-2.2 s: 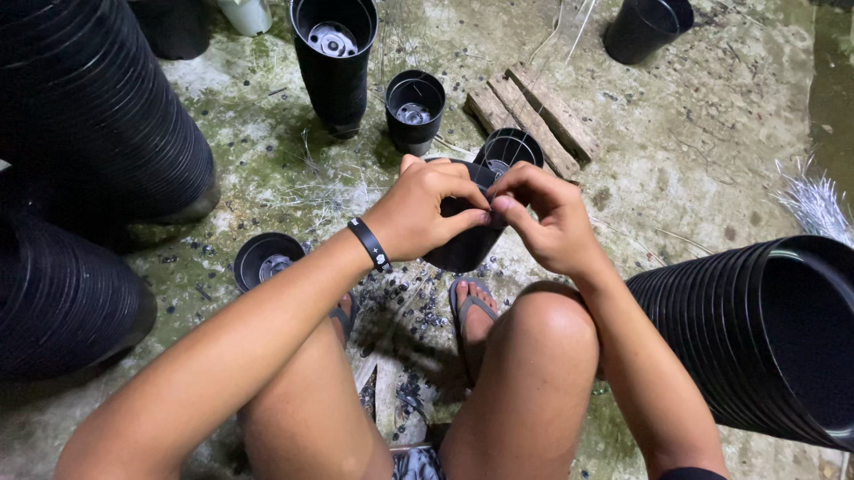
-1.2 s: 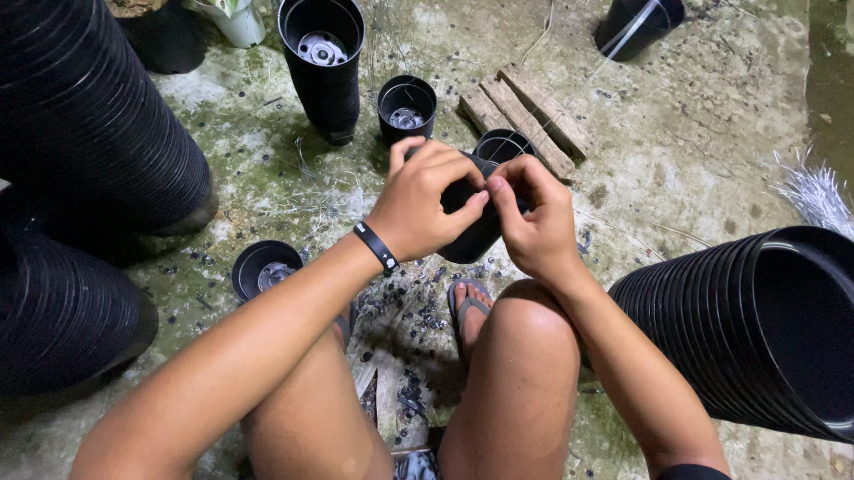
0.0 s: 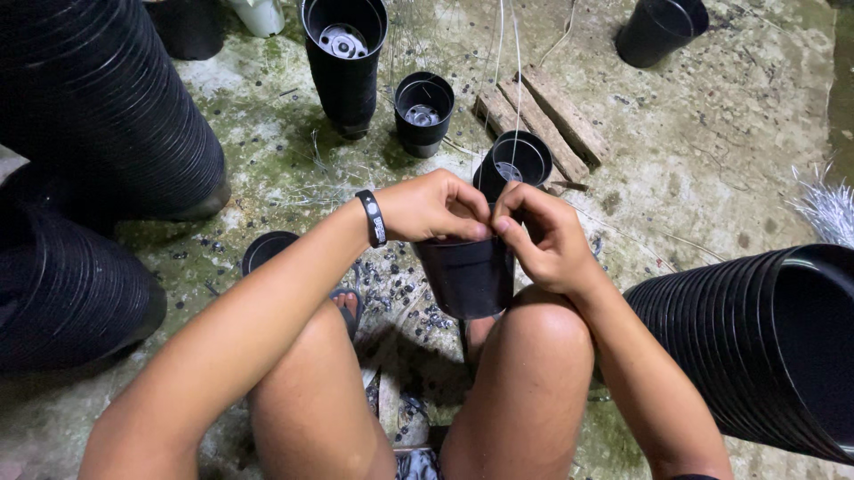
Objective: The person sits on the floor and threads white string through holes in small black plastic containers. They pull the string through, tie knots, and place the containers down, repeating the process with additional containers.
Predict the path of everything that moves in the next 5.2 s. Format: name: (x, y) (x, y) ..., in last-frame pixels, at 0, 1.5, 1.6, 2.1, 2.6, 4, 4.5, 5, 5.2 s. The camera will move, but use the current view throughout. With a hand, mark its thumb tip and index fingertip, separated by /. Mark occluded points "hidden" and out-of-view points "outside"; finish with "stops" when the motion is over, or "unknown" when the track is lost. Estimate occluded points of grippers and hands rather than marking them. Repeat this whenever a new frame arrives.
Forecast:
small black plastic pot: (468, 271) (479, 242) (479, 242) (474, 191) (483, 161) (493, 172) (467, 198) (449, 219) (447, 221)
thin white wire hanger: (507, 100) (559, 81) (556, 81) (462, 78) (410, 69) (444, 81) (451, 86) (417, 92) (406, 102)
left hand: (481, 236)/(485, 233) (489, 223)/(482, 214) (490, 222)/(481, 214) (454, 189)/(447, 179) (492, 203)/(486, 190) (457, 210)/(477, 193) outside outside/(393, 21) (359, 1)/(380, 34)
right hand: (498, 221)/(503, 223) (496, 203)/(504, 205) (496, 199)/(505, 203) (557, 178)/(576, 152) (501, 206)/(512, 187) (488, 239)/(492, 195) (475, 243)/(476, 233) (460, 268)/(455, 250) (460, 274)/(457, 257)

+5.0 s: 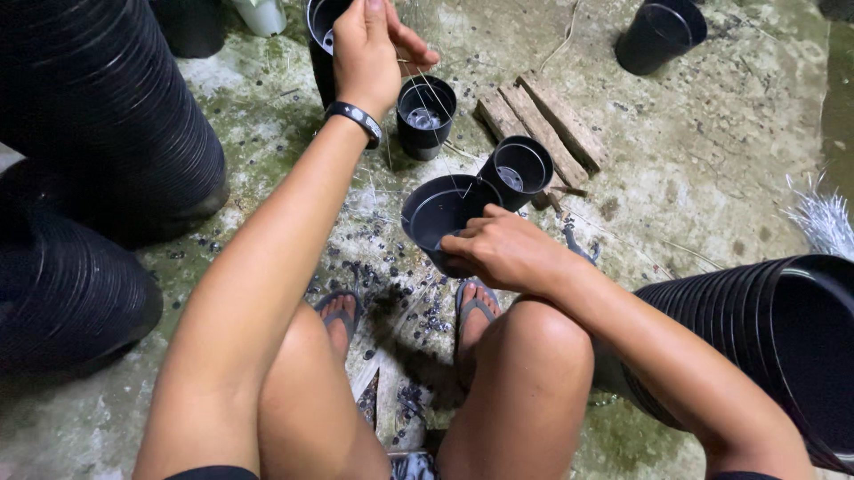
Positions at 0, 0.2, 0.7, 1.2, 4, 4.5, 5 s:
small black plastic pot: (447, 221) (444, 224) (435, 238) (438, 238) (420, 117) stops
thin white wire hanger: (416, 96) (405, 106) (407, 113) (413, 109) hidden hidden hidden
left hand: outside/(393, 26) (360, 5)/(380, 39) (367, 9)/(390, 42) (368, 19)/(404, 41) unknown
right hand: (458, 270)/(453, 252) (458, 276)/(455, 259) (460, 282)/(442, 263) (466, 281)/(445, 263) (428, 154)/(426, 153) (421, 160)/(420, 153) (475, 180)/(480, 160)

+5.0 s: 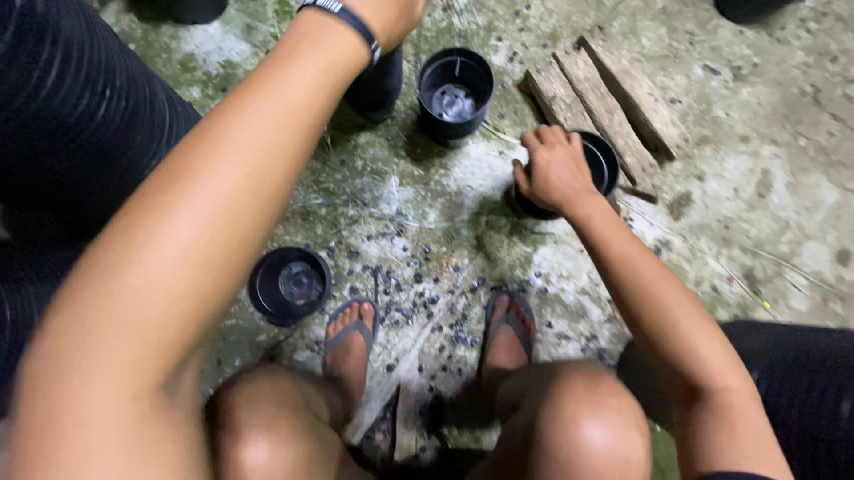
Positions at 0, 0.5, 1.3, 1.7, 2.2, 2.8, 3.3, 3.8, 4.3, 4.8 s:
thin white wire hanger: hidden hidden (386, 201) (386, 201) (405, 194) (428, 225) (430, 164) (412, 128) (356, 127) (405, 123)
left hand: (407, 24)/(396, 13) (347, 253)/(347, 242) (388, 418)/(389, 369) (418, 424)/(417, 378) (413, 394)/(408, 356) (408, 286)/(402, 249) (414, 251)/(396, 244) (429, 163)/(439, 168) (369, 145)/(389, 145) (439, 198)/(450, 191)
right hand: (517, 168)/(526, 143) (545, 200)/(543, 173) (441, 254)/(442, 234) (434, 250)/(434, 223) (460, 233)/(462, 236) (483, 251)/(477, 251) (469, 235)/(459, 233) (440, 236)/(430, 229) (457, 237)/(440, 252) (477, 223)/(459, 248)

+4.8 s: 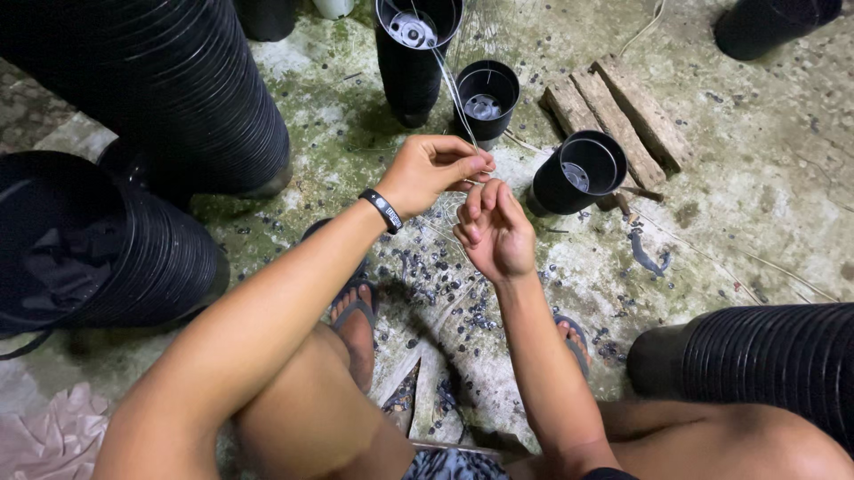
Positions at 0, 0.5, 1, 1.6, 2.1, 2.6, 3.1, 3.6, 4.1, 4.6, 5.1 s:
thin white wire hanger: (454, 96) (442, 89) (403, 101) (367, 119) (374, 144) (391, 153) (387, 157) (411, 152) (418, 157) (402, 159) (410, 156)
left hand: (477, 161)/(486, 159) (449, 106)/(453, 112) (391, 65)/(397, 68) (327, 54)/(336, 58) (318, 56)/(328, 63) (330, 70)/(338, 82) (320, 69)/(326, 76) (318, 66)/(326, 76) (316, 56)/(329, 67) (320, 57)/(333, 72) (319, 64)/(333, 78)
right hand: (508, 184)/(493, 204) (485, 189)/(477, 216) (460, 199)/(457, 227) (446, 230)/(444, 258) (446, 252)/(452, 282) (472, 236)/(477, 267) (466, 249)/(475, 277) (515, 225)/(520, 257) (514, 233)/(522, 262) (506, 235)/(517, 262) (515, 238)/(528, 258)

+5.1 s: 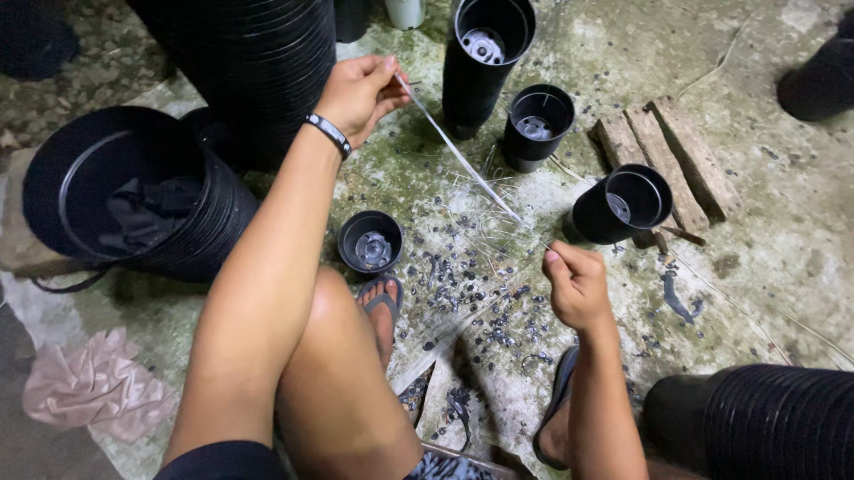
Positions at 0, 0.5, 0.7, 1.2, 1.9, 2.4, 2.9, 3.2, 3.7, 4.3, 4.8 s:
thin white wire hanger: (460, 157) (468, 121) (486, 119) (455, 133) (416, 176) (411, 179) (433, 182) (436, 186) (424, 186) (435, 160) (469, 185)
left hand: (391, 59)/(401, 74) (484, 156)/(483, 164) (501, 187)/(498, 193) (450, 103)/(454, 108) (380, 82)/(386, 89) (374, 87)/(378, 92) (385, 102)/(381, 102) (383, 111)/(374, 110) (378, 99)/(372, 107) (379, 81)/(369, 81) (403, 94)/(392, 90)
right hand: (550, 252)/(560, 273) (517, 239)/(524, 257) (506, 237)/(513, 253) (481, 250)/(492, 264) (449, 273)/(465, 287) (449, 278)/(467, 296) (495, 266)/(512, 289) (499, 267)/(512, 291) (474, 283)/(494, 306) (528, 241)/(520, 255) (555, 244)/(553, 264)

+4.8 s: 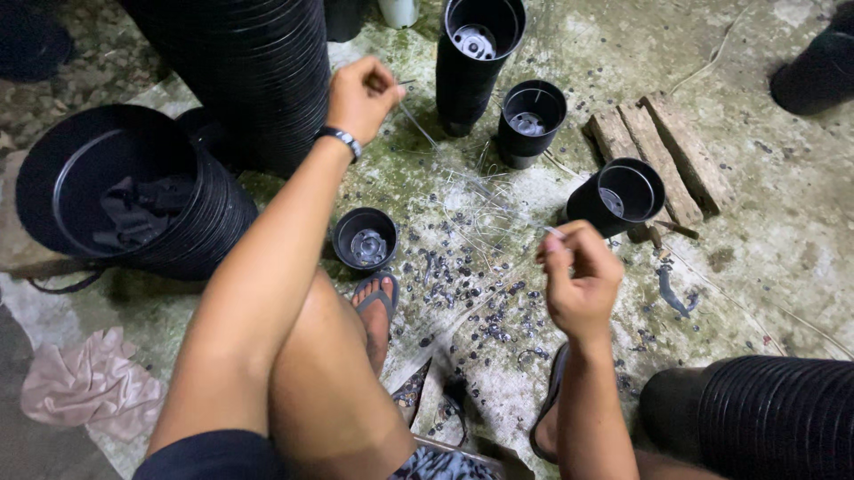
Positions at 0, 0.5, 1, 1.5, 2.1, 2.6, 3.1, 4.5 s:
thin white wire hanger: (467, 180) (539, 215) (542, 222) (541, 193) (540, 199) (533, 210) (538, 216) (535, 228)
left hand: (401, 91)/(390, 87) (501, 222)/(511, 200) (537, 223)/(546, 220) (530, 202)/(536, 195) (536, 205)/(532, 202) (539, 204)/(538, 205) (541, 213)/(538, 205) (531, 231)/(527, 222)
right hand: (551, 236)/(549, 256) (578, 235)/(584, 243) (555, 231)/(567, 206) (537, 229)/(539, 220) (530, 227)/(539, 214) (527, 234)/(537, 220) (548, 225)/(552, 216) (539, 233)/(547, 235)

